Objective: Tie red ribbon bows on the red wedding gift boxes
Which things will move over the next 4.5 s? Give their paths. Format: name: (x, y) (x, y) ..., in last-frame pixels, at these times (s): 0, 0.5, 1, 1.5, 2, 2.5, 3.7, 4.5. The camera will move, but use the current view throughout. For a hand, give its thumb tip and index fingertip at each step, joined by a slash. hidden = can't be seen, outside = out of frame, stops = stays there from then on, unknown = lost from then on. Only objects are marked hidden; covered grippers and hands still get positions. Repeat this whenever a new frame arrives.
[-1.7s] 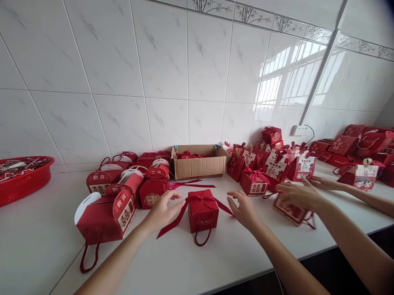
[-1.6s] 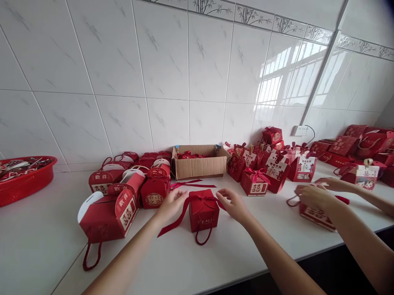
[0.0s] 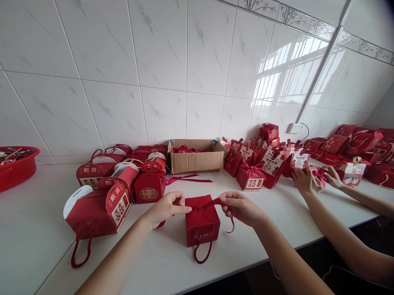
red satin ribbon: (203, 207) (210, 202) (210, 200) (202, 204) (198, 202) (207, 194) (199, 203) (199, 202)
left hand: (192, 209)/(180, 205) (211, 203)/(204, 204) (206, 194)/(203, 197) (195, 199)/(189, 197) (196, 199)/(186, 211) (205, 170)/(213, 179) (198, 204)/(193, 206) (199, 206)/(200, 203)
right hand: (220, 199)/(223, 205) (221, 200)/(213, 200) (211, 200)/(210, 197) (207, 197)/(206, 202) (206, 199)/(203, 203) (203, 202)/(208, 215) (205, 207)/(199, 206) (201, 205)/(197, 210)

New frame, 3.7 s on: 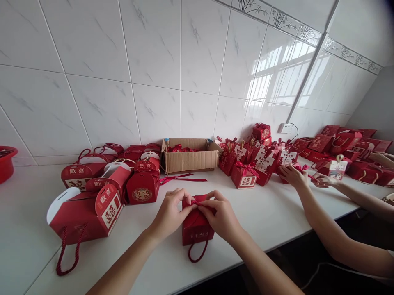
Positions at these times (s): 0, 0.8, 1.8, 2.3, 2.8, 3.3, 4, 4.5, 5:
red gift box with rope handles and gold emblem: (198, 225) (194, 227) (192, 237) (193, 237) (188, 239) (186, 241) (186, 241) (188, 242) (190, 242)
red satin ribbon: (194, 202) (194, 201) (195, 220) (194, 219) (192, 219) (190, 219) (187, 222) (187, 225) (189, 225)
left hand: (193, 204)/(188, 206) (194, 206)/(195, 203) (192, 212)/(195, 214) (191, 211)/(193, 213) (188, 212)/(191, 214) (187, 212)/(189, 214) (186, 214)/(189, 214) (185, 212)/(184, 213) (185, 225)/(185, 225)
right hand: (200, 206)/(194, 206) (196, 205)/(192, 209) (202, 202)/(203, 200) (204, 214)/(203, 201) (207, 226)/(208, 220) (202, 255)/(212, 248) (199, 217)/(185, 217) (197, 229)/(179, 233) (201, 225)/(185, 235)

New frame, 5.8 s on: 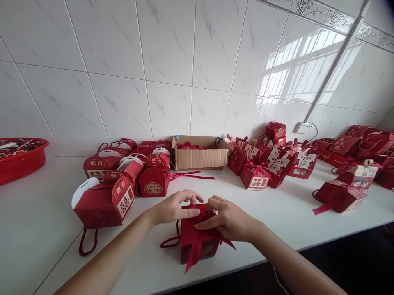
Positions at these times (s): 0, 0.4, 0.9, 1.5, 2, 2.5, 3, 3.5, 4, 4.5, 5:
left hand: (200, 214)/(191, 211) (205, 214)/(193, 216) (204, 216)/(186, 212) (206, 212)/(186, 213) (207, 221)/(184, 217) (203, 222)/(191, 221) (205, 219)/(190, 224) (206, 222)/(183, 217) (207, 218)/(195, 224) (207, 224)/(187, 223) (202, 208)/(190, 219)
right hand: (210, 222)/(195, 230) (211, 221)/(196, 229) (215, 212)/(206, 209) (216, 211)/(213, 217) (219, 207)/(220, 215) (221, 206)/(218, 202) (212, 204)/(219, 221) (217, 206)/(222, 221) (215, 205)/(221, 221) (218, 205)/(222, 219) (226, 199)/(227, 220)

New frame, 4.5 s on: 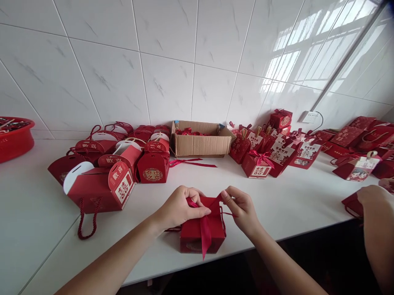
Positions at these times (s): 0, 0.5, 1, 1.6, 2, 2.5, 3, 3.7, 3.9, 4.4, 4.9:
red gift box with rope handles and gold emblem: (203, 228) (202, 228) (202, 227) (204, 230) (203, 220) (210, 202) (210, 201) (210, 204) stops
red satin ribbon: (208, 211) (205, 212) (203, 212) (205, 207) (203, 202) (208, 183) (207, 184) (205, 189) (206, 191) (214, 191) (214, 192)
left hand: (210, 212)/(190, 210) (206, 195)/(193, 206) (199, 190)/(206, 196) (206, 204)/(199, 199) (197, 185)/(190, 188) (204, 193)/(190, 203) (200, 192)/(190, 202) (197, 194)/(184, 205) (188, 180)/(180, 190) (212, 188)/(213, 191) (207, 192)/(209, 195)
right hand: (222, 192)/(225, 206) (231, 187)/(230, 207) (229, 236)/(219, 200) (211, 210)/(211, 205) (207, 202)/(207, 206) (213, 188)/(214, 191) (212, 188)/(214, 190) (209, 191)/(210, 192) (230, 179)/(219, 173) (228, 206)/(225, 204) (232, 213)/(227, 213)

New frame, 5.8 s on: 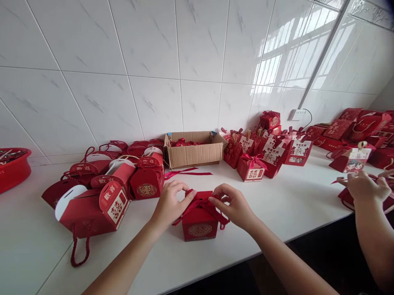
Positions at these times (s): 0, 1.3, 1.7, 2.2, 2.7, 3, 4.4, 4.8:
red gift box with rope handles and gold emblem: (200, 218) (200, 222) (201, 223) (203, 219) (203, 221) (203, 220) (315, 169) (315, 169)
red satin ribbon: (201, 202) (193, 211) (195, 209) (201, 204) (204, 204) (205, 204) hidden hidden
red gift box with rounded white-lined flaps: (93, 209) (93, 209) (93, 209) (93, 209) (93, 209) (93, 209) (91, 214) (89, 219)
left hand: (195, 192)/(190, 195) (192, 195)/(188, 202) (190, 194)/(188, 201) (190, 190)/(193, 196) (201, 199)/(197, 189) (203, 204)/(199, 193) (99, 220)/(74, 205) (109, 222)/(36, 224)
right hand: (211, 198)/(214, 201) (210, 220)/(192, 218) (210, 220)/(192, 218) (213, 200)/(210, 191) (210, 197)/(211, 192) (210, 197)/(212, 193) (250, 222)/(255, 209) (252, 225)/(254, 211)

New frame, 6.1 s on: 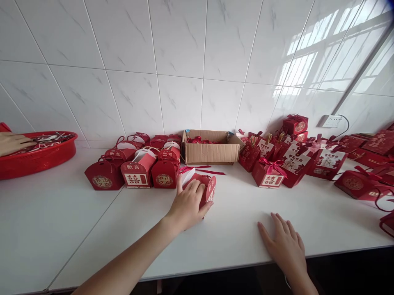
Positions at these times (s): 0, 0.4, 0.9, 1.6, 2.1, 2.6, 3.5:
red gift box with rounded white-lined flaps: (198, 191) (196, 193) (196, 193) (198, 192) (198, 192) (196, 186) (197, 180)
red satin ribbon: (209, 171) (209, 171) (209, 171) (206, 169) (212, 152) (261, 171) (234, 201)
left hand: (212, 200)/(207, 191) (194, 200)/(204, 189) (193, 202)/(200, 190) (194, 209)/(201, 193) (193, 209)/(202, 192) (199, 201)/(201, 187) (193, 182)/(201, 171)
right hand: (262, 223)/(273, 215) (228, 188)/(225, 190) (215, 174)/(217, 175) (222, 172)/(222, 170) (231, 144)/(225, 146) (270, 130)/(257, 133) (232, 189)/(225, 192)

